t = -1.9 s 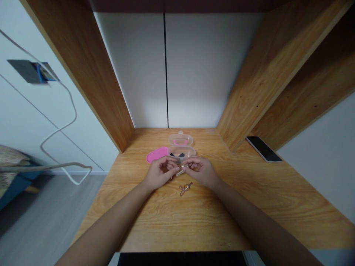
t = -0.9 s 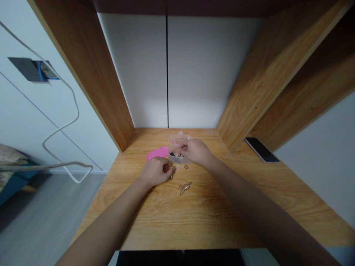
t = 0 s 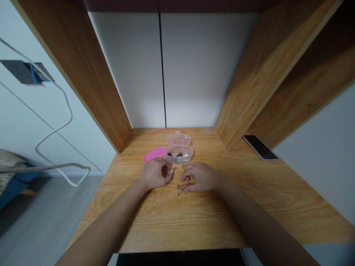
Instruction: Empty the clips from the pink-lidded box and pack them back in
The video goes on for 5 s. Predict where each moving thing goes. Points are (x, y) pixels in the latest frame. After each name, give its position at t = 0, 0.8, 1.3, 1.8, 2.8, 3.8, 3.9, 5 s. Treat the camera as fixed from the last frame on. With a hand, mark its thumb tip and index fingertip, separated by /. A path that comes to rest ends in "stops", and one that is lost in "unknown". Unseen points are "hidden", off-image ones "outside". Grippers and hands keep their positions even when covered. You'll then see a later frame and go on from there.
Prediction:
long gold hair clip: (171, 171) (173, 170) (169, 164) (173, 164) (175, 167) (178, 162) (182, 157) hidden
gold looped hair clip: (183, 188) (181, 170) (178, 168) (178, 167) (177, 168) (180, 163) (184, 160) hidden
left hand: (171, 173)/(168, 172) (175, 172)/(176, 171) (174, 168)/(173, 162) (175, 167)/(171, 163) (176, 168)/(176, 166) (173, 163)/(174, 167) (172, 162)/(171, 169) (168, 166)/(169, 168)
right hand: (185, 191)/(183, 183) (182, 175)/(183, 175) (178, 169)/(181, 171) (179, 168)/(182, 172) (177, 170)/(179, 174) (182, 161)/(183, 164) (186, 154)/(186, 158) (190, 148)/(186, 147)

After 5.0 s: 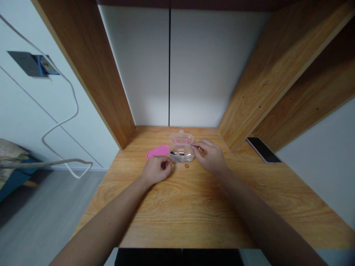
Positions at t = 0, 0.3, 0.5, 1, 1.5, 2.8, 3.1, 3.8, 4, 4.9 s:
pink oval tray: (158, 152) (158, 152) (161, 151) (159, 149) (173, 153) (183, 149) stops
left hand: (171, 164)/(172, 167) (158, 155)/(160, 153) (157, 154)/(156, 148) (159, 153)/(154, 144) (172, 161)/(169, 147) (173, 163)/(174, 146) (172, 163)/(174, 147) (172, 158)/(175, 150) stops
right hand: (194, 147)/(190, 147) (198, 152)/(195, 151) (198, 152)/(195, 152) (196, 152)/(194, 153) (187, 162)/(188, 145) (188, 155)/(184, 148) (188, 157)/(184, 149) (187, 158)/(182, 149) (187, 158)/(182, 150) (191, 159)/(187, 154)

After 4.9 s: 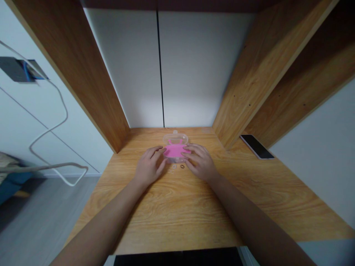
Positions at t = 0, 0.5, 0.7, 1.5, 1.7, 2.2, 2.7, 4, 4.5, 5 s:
small clear hair band: (174, 166) hidden hidden hidden hidden hidden (174, 171) (182, 160) (178, 162) (176, 167)
left hand: (165, 160)/(167, 150) (171, 172)/(173, 170) (172, 173)/(175, 169) (171, 176)/(173, 177) (172, 177)/(172, 177) (175, 176)/(175, 177) (171, 172)/(172, 173) (167, 163)/(170, 161) (169, 168)/(173, 164) (174, 169)/(176, 167)
right hand: (185, 160)/(181, 155) (181, 171)/(175, 167) (180, 173)/(175, 167) (181, 175)/(179, 175) (183, 173)/(181, 175) (185, 171)/(185, 172) (177, 176)/(179, 177) (185, 163)/(184, 162) (183, 167)/(181, 167) (181, 169)/(178, 167)

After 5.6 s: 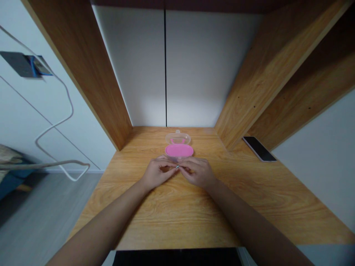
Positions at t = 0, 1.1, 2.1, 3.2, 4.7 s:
small clear hair band: (178, 167) (185, 147) (183, 150) stops
left hand: (178, 170)/(180, 167) (170, 166)/(173, 166) (170, 170)/(172, 171) (177, 173)/(178, 174) (176, 170)/(175, 171)
right hand: (182, 168)/(179, 166) (190, 148)/(189, 149) (186, 169)/(185, 169) (183, 173)/(182, 173) (180, 169)/(179, 166)

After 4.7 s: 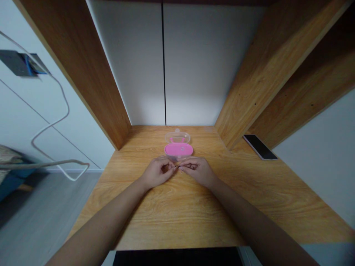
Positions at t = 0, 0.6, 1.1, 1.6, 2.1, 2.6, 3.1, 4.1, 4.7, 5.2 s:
small black hair band: (178, 166) (178, 169) (178, 169) (180, 169) (178, 148) stops
left hand: (176, 169)/(174, 170) (177, 172)/(177, 173) (177, 171)/(175, 173) (177, 172)/(176, 174) (171, 165)/(172, 166) (170, 165)/(171, 166) (170, 170)/(171, 168) (170, 169)/(169, 170) (173, 169)/(173, 169) (176, 169)/(174, 168)
right hand: (180, 168)/(178, 166) (178, 171)/(177, 169) (181, 171)/(178, 171) (183, 169)/(181, 170) (181, 148)/(180, 149) (178, 145)/(180, 148) (184, 164)/(181, 163) (175, 176)/(175, 175) (176, 168)/(175, 169) (179, 168)/(176, 168)

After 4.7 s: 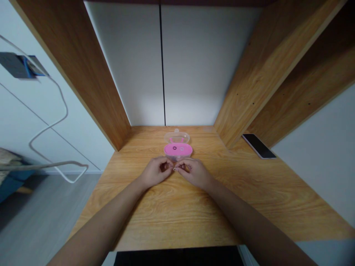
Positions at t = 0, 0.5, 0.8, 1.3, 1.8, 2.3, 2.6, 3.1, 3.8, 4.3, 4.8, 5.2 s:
small clear hair band: (175, 169) (176, 168) (176, 168) (176, 168) (181, 159) (190, 149) (187, 148) (187, 151) stops
right hand: (176, 168)/(175, 169) (178, 168)/(176, 168) (179, 169)/(176, 170) (179, 169)/(177, 168) (183, 161)/(181, 161) (191, 150)/(191, 151) (190, 148)/(190, 149) (194, 145)/(191, 144) (183, 171)/(181, 170) (181, 171)/(180, 171) (178, 169)/(176, 168) (179, 167)/(177, 167)

